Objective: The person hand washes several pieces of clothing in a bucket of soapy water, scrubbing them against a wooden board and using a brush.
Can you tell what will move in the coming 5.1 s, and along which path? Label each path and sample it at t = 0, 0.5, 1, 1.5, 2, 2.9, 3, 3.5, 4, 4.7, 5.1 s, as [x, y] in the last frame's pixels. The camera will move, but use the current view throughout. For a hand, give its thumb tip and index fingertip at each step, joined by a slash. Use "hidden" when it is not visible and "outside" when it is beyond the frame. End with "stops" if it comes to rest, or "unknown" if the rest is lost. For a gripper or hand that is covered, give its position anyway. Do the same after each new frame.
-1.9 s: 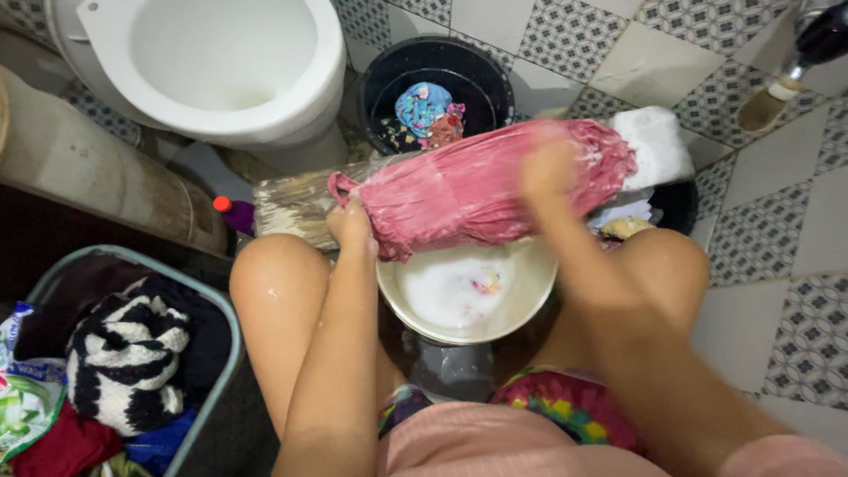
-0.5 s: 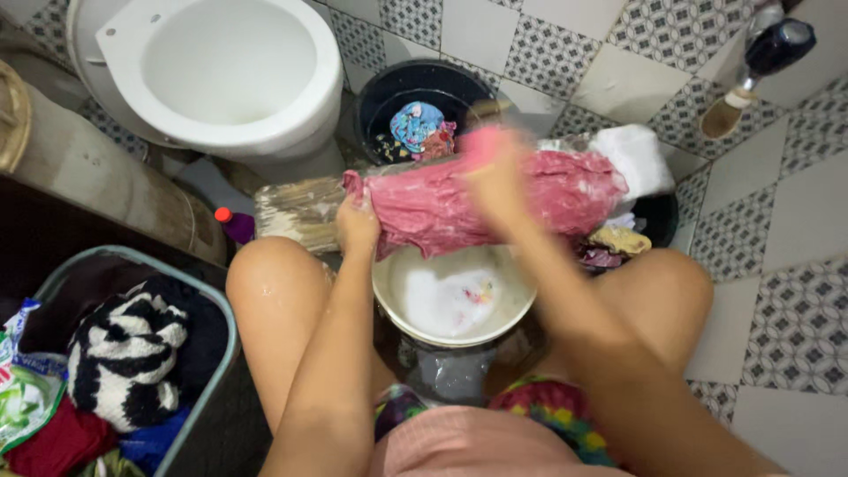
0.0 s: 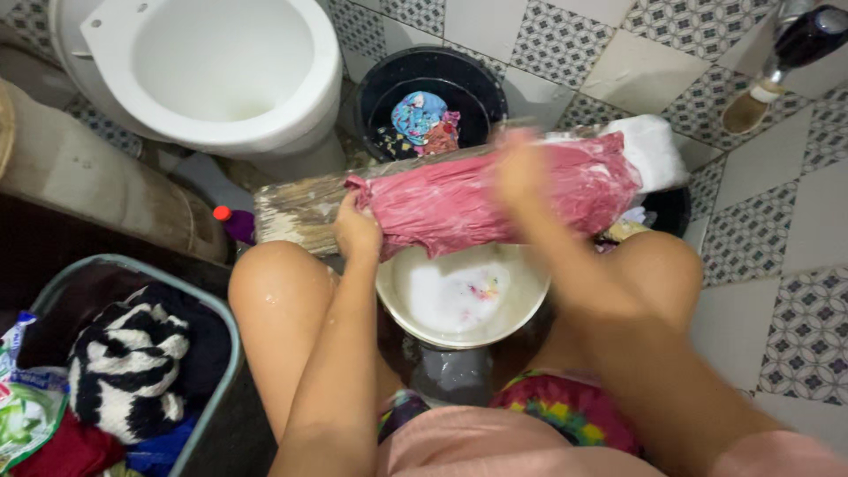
pink garment: [484, 196] [469, 194] [479, 196] [481, 227] [482, 262] [479, 247] [478, 266] [485, 222] [463, 216] [480, 201] [503, 193]
pink, yellow and blue scrubber: [517, 146] [539, 153] [596, 192] [539, 259] [473, 314] [573, 218] [597, 227] [652, 164] [508, 161] [527, 152] [371, 174]
left hand: [367, 209]/[361, 193] [346, 207]/[335, 193] [364, 172]/[376, 181] [453, 245]/[453, 216] [432, 305]/[424, 293] [412, 227]/[406, 234] [391, 216]/[392, 223] [386, 192]/[394, 191] [381, 194]/[375, 207] [353, 180]/[382, 193] [340, 183]/[381, 189]
right hand: [503, 154]/[501, 153] [500, 169]/[504, 163] [580, 189]/[622, 171] [523, 257]/[509, 246] [447, 305]/[450, 301] [560, 211]/[566, 177] [580, 218]/[598, 198] [631, 155]/[636, 143] [487, 173]/[496, 185] [507, 162]/[514, 162] [376, 198]/[359, 175]

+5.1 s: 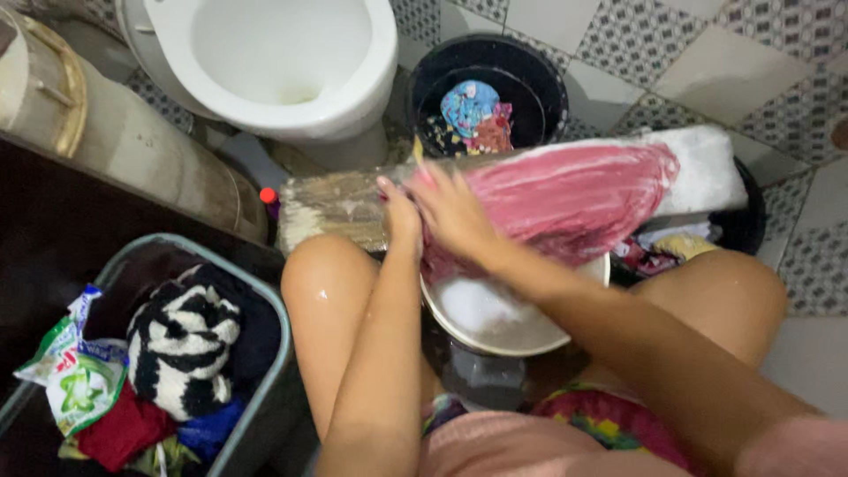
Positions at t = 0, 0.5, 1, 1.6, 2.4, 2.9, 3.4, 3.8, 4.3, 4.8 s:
pink garment: [550, 201] [520, 222] [511, 216] [522, 217] [533, 220] [542, 213] [509, 218] [472, 241] [549, 228] [521, 297]
pink, yellow and blue scrubber: [428, 183] [528, 165] [571, 199] [709, 194] [525, 192] [702, 148] [731, 183] stops
left hand: [384, 183]/[424, 190] [402, 185]/[419, 192] [405, 184]/[416, 187] [337, 149]/[391, 140] [403, 199]/[402, 209] [477, 195]/[490, 201] [457, 165]/[470, 168] [509, 228]/[530, 235] [510, 179]/[561, 181] [545, 219]/[553, 240]
right hand: [423, 203]/[408, 179] [518, 172]/[516, 169] [530, 217]/[540, 201] [714, 188]/[702, 178] [502, 188]/[500, 183] [674, 159]/[693, 128] [552, 214]/[552, 190] [522, 216]/[527, 224] [565, 253]/[565, 223] [532, 197]/[527, 211]

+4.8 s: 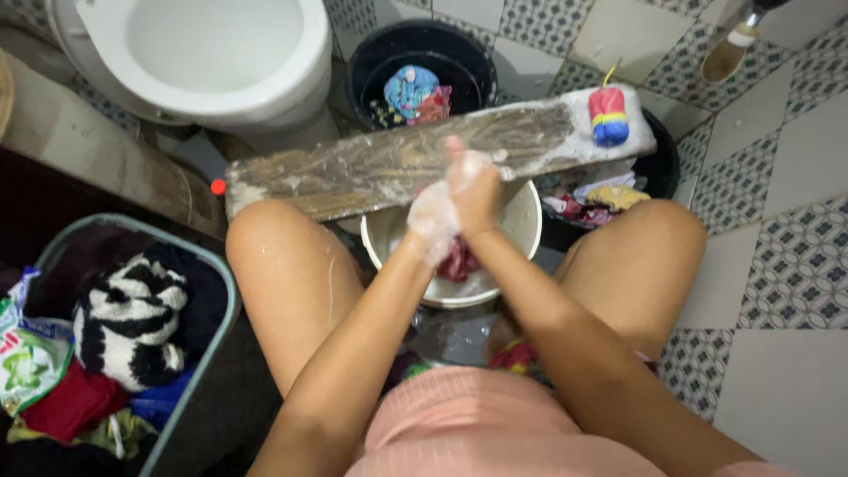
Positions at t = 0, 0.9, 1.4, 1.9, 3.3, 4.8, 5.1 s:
pink garment: [456, 254] [424, 202] [454, 218] [429, 160] [410, 164] [451, 206] [449, 192]
left hand: [466, 176]/[478, 196] [394, 141]/[430, 145] [465, 172]/[467, 178] [311, 106]/[375, 127] [317, 99]/[367, 103] [458, 151]/[472, 156] [440, 153]/[450, 155]
right hand: [457, 159]/[456, 174] [474, 177]/[468, 171] [504, 144]/[481, 146] [459, 181]/[466, 149] [468, 166]/[473, 137] [444, 141]/[441, 149] [472, 141]/[475, 162]

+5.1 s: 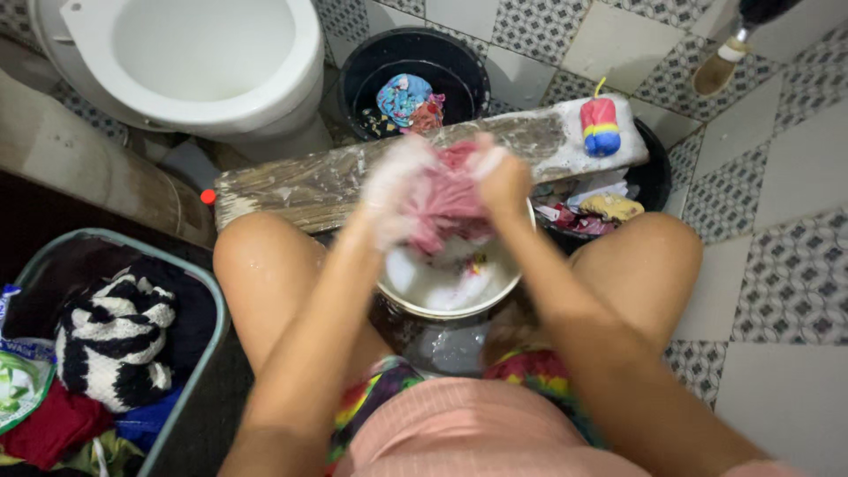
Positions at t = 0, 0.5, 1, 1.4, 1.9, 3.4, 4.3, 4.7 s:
pink garment: [445, 196] [426, 190] [469, 193] [483, 178] [445, 261] [461, 208] [447, 303] [444, 254]
left hand: [436, 157]/[447, 158] [411, 163]/[418, 168] [397, 196]/[408, 178] [470, 185]/[489, 166] [407, 227]/[390, 207] [444, 216]/[430, 184] [440, 278]/[432, 273] [453, 261]/[445, 259]
right hand: [469, 144]/[472, 165] [433, 163]/[418, 118] [569, 70]/[565, 74] [471, 197]/[459, 206] [503, 221]/[500, 237] [500, 192]/[492, 196] [446, 267]/[443, 270] [459, 258]/[452, 259]

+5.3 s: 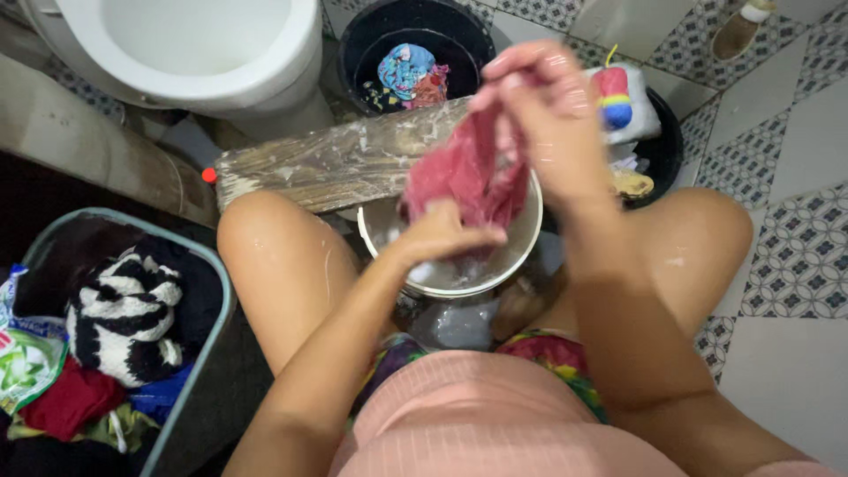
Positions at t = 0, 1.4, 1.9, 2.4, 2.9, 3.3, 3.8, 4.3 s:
pink garment: [470, 172] [464, 195] [482, 199] [473, 157] [461, 187] [454, 186] [483, 176] [460, 185]
pink, yellow and blue scrubber: [612, 98] [612, 98] [612, 98] [612, 98] [541, 93] [499, 90] [410, 160] [632, 113]
left hand: [496, 229]/[476, 221] [380, 137]/[389, 152] [466, 145]/[438, 138] [394, 120]/[390, 97] [405, 171]/[398, 166] [400, 179]/[395, 178] [402, 180]/[394, 182] [399, 174]/[389, 176]
right hand: [503, 88]/[497, 80] [533, 144]/[562, 153] [540, 157]/[552, 146] [566, 128]/[554, 114] [527, 109]/[542, 70] [475, 102]/[469, 104] [440, 140]/[431, 134] [616, 115]/[626, 100]

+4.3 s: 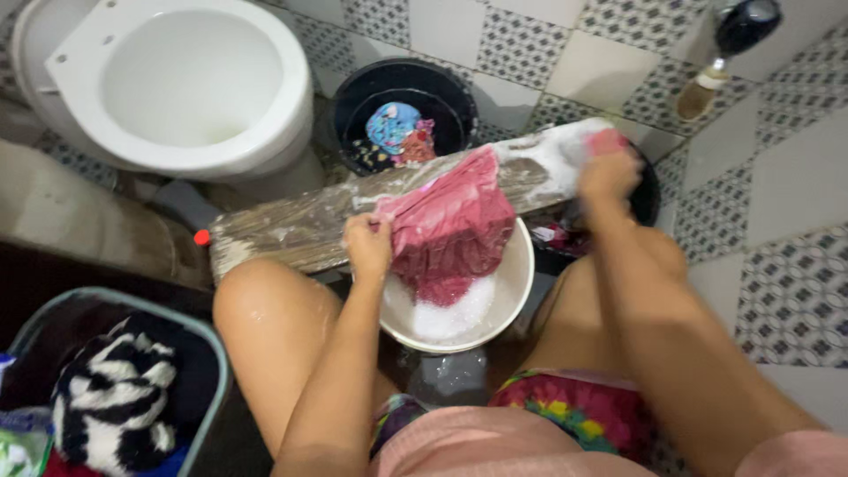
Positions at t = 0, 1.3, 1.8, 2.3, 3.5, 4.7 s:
pink garment: [448, 225] [442, 235] [450, 240] [441, 261] [444, 296] [441, 248]
pink, yellow and blue scrubber: [606, 148] [529, 163] [528, 152] stops
left hand: [387, 219]/[378, 221] [385, 213]/[369, 214] [371, 215]/[361, 225] [390, 198]/[375, 212] [442, 309]/[427, 276] [390, 207]/[424, 205]
right hand: [591, 151]/[599, 136] [478, 174]/[483, 142] [519, 166]/[518, 174] [479, 247]/[494, 231] [434, 276]/[431, 274] [475, 200]/[437, 205]

